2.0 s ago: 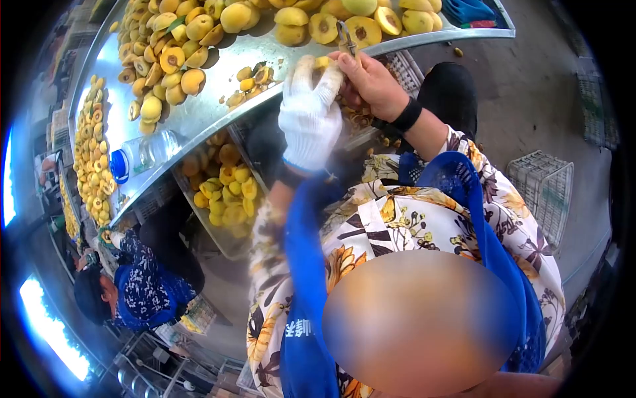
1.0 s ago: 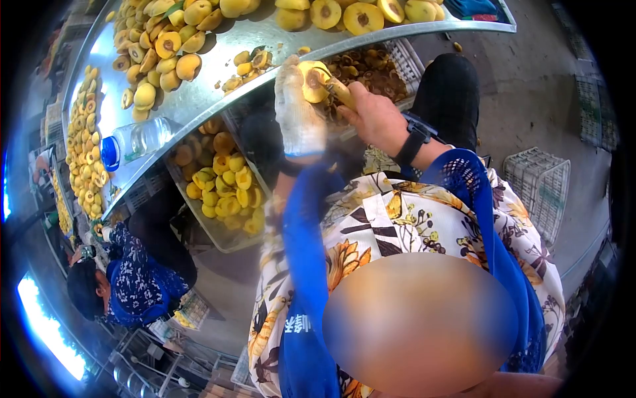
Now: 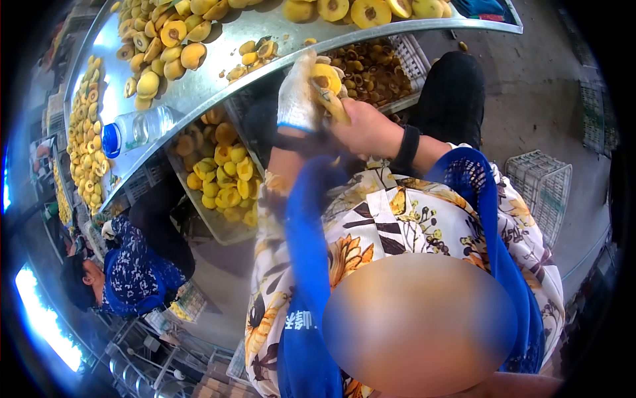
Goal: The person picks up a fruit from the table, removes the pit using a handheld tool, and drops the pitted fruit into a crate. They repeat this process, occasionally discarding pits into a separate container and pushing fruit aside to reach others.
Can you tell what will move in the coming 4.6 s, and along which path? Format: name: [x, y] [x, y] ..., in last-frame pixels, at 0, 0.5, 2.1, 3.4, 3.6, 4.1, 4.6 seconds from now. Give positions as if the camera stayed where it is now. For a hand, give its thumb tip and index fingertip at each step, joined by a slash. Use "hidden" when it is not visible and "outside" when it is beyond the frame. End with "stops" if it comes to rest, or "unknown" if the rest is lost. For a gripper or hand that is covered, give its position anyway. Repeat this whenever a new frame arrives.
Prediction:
wooden-handled pitting tool: [332, 103] [326, 103] [349, 63] [343, 67] [340, 75] [334, 88] [334, 91]
yellow peach half: outside outside outside [316, 55] [322, 56] [318, 63] [328, 65]
left hand: [304, 53]/[324, 60] [290, 53]/[313, 60] [219, 139]/[215, 133] [283, 43]/[308, 37] [301, 44]/[310, 40] [289, 44]/[310, 48] [304, 41]/[320, 46]
right hand: [333, 127]/[339, 125] [326, 132]/[328, 129] [357, 80]/[362, 68] [343, 85]/[360, 78] [348, 94]/[358, 87] [337, 107]/[340, 103] [334, 120]/[336, 119]

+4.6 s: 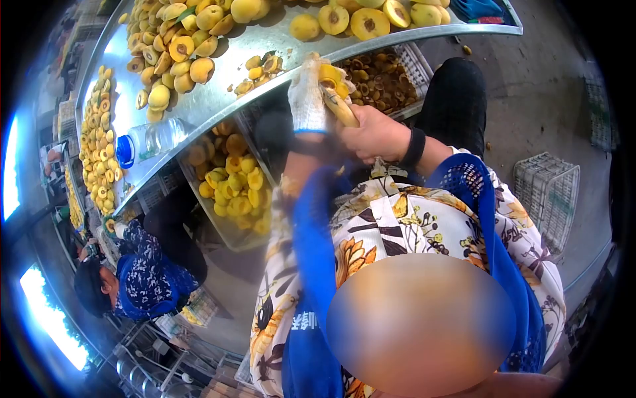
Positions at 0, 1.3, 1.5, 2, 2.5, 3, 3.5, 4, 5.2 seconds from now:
wooden-handled pitting tool: [339, 106] [350, 81] [337, 89] [357, 59] [345, 88] [349, 94] [344, 111] [345, 103] [325, 117]
yellow peach half: [305, 27] [302, 53] [311, 70] [346, 81] [317, 82] [335, 79] [336, 98] [332, 83] [310, 95]
left hand: [307, 59]/[323, 62] [267, 45]/[295, 37] [271, 63]/[298, 52] [308, 58]/[337, 56] [270, 72]/[299, 58] [305, 68]/[315, 58] [322, 70]/[336, 73] [298, 65]/[329, 67] [291, 72]/[308, 75]
right hand: [339, 135]/[341, 134] [354, 101]/[361, 89] [342, 107]/[351, 94] [345, 80]/[349, 55] [346, 106]/[358, 99] [354, 113]/[363, 106] [350, 130]/[357, 122] [342, 131]/[343, 126] [326, 144]/[325, 139]

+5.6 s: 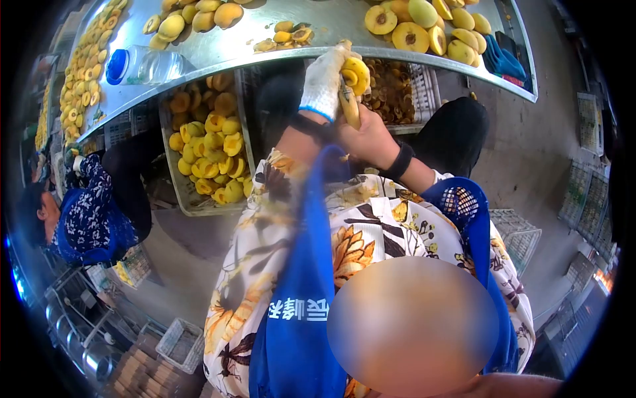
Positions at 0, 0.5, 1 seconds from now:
wooden-handled pitting tool: [349, 104] [354, 98] [378, 86]
yellow peach half: [355, 76] [358, 71] [324, 59]
left hand: [340, 45]/[354, 57] [342, 43]/[351, 51] [287, 43]/[325, 46]
right hand: [338, 127]/[339, 122] [345, 125]/[346, 119] [362, 105]/[363, 99]

